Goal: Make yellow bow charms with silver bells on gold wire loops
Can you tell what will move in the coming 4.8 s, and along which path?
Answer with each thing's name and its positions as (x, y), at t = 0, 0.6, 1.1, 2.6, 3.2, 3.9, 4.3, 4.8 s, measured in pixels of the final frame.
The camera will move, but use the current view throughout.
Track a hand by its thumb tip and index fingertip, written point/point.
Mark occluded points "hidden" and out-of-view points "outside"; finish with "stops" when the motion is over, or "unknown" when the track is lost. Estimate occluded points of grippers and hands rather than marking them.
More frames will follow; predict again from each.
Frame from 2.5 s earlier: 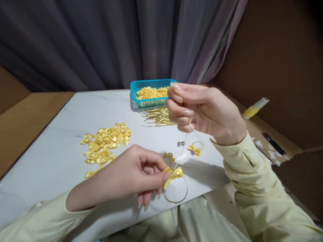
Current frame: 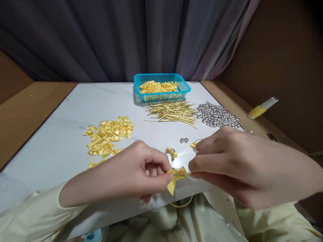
yellow bow charm with silver bell and gold wire loop: (176, 176) (173, 169) (172, 170) (171, 176) (169, 180) (171, 162) (174, 156) (175, 150)
left hand: (168, 181)/(165, 192) (170, 176)/(167, 184) (167, 174)/(161, 186) (169, 181)/(160, 190) (162, 187)/(161, 198) (171, 167)/(163, 179) (171, 159)/(168, 168) (173, 154)/(172, 164)
right hand: (200, 170)/(214, 185) (203, 176)/(195, 186) unknown

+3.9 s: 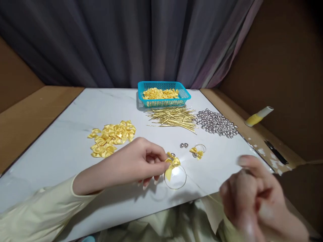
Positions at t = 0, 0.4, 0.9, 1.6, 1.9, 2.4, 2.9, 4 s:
yellow bow charm with silver bell and gold wire loop: (172, 163) (175, 158) (176, 153) (178, 151) (178, 149) (177, 151) (177, 148) (174, 148)
left hand: (172, 168)/(165, 180) (172, 161)/(169, 170) (174, 157)/(173, 166) (176, 154)/(177, 165) (174, 156)/(179, 167) (176, 152)/(176, 159) (177, 151)/(179, 159) (173, 152)/(172, 160)
right hand: (239, 200)/(213, 167) (180, 214)/(181, 217) (189, 176)/(191, 171) (182, 167)/(183, 158) (179, 167)/(180, 158) (175, 168)/(175, 159) (176, 166)/(175, 158) (190, 163)/(193, 166)

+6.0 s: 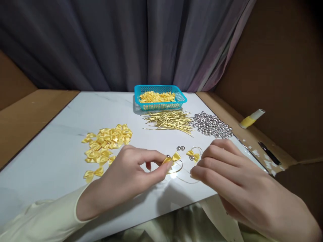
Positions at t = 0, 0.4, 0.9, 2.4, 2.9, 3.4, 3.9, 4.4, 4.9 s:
yellow bow charm with silver bell and gold wire loop: (172, 160) (171, 166) (176, 172) (176, 177) (178, 178) (179, 179) (178, 175) (176, 172) (176, 172)
left hand: (168, 164)/(167, 172) (163, 170)/(165, 178) (172, 178)/(174, 183) unknown
right hand: (204, 174)/(195, 182) (184, 151)/(177, 165) (178, 147)/(172, 158) (174, 159)/(173, 155) (182, 163)/(179, 158) (196, 176)/(186, 175) (207, 190)/(189, 197) (205, 193)/(191, 193) (204, 194)/(191, 206)

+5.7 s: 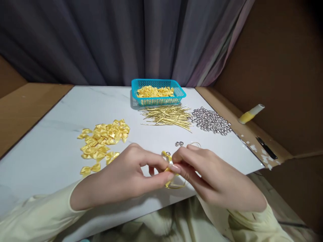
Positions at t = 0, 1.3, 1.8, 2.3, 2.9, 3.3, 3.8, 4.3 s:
yellow bow charm with silver bell and gold wire loop: (171, 175) (172, 161) (173, 160) (170, 161) (172, 160) (174, 157) stops
left hand: (170, 173)/(176, 178) (175, 165)/(172, 170) (173, 165)/(173, 169) (177, 164)/(174, 170) (176, 164)/(176, 170) (176, 165)/(178, 168) (175, 164)/(176, 167) (174, 160)/(172, 167)
right hand: (175, 169)/(178, 175) (175, 156)/(182, 160) (174, 156)/(181, 160) (174, 157)/(179, 161) (174, 155)/(182, 161) (176, 151)/(184, 158) (176, 152)/(182, 159) (190, 163)/(186, 161)

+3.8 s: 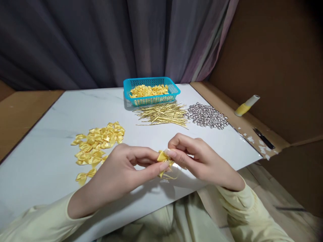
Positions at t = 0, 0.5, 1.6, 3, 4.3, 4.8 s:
yellow bow charm with silver bell and gold wire loop: (165, 159) (166, 157) (170, 177) (167, 158) (169, 155) (174, 165)
left hand: (168, 166)/(170, 169) (167, 162)/(165, 170) (169, 181)/(167, 189) (163, 164)/(166, 168) (170, 159)/(171, 163) (176, 170)/(178, 179)
right hand: (167, 154)/(174, 160) (182, 164)/(179, 162) (181, 164)/(170, 164) (171, 194)/(176, 184) (160, 181)/(165, 171) (188, 149)/(188, 157)

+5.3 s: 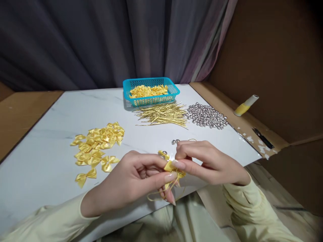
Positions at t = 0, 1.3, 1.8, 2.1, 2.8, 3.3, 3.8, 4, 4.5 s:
yellow bow charm with silver bell and gold wire loop: (173, 170) (172, 166) (172, 163) (173, 162) (168, 151) (167, 150) (166, 148) (164, 147) (167, 150)
left hand: (175, 177)/(180, 184) (175, 171)/(178, 177) (174, 171)/(176, 178) (172, 170)/(176, 174) (165, 158)/(167, 163) (168, 155)/(167, 163) (167, 155)/(166, 162) (168, 153)/(167, 161) (167, 157)/(168, 162)
right hand: (175, 165)/(185, 175) (174, 163)/(183, 172) (172, 159)/(179, 167) (184, 159)/(182, 158) (165, 181)/(174, 197) (164, 178)/(168, 192) (161, 176)/(158, 189) (161, 174)/(152, 182) (160, 176)/(160, 192)

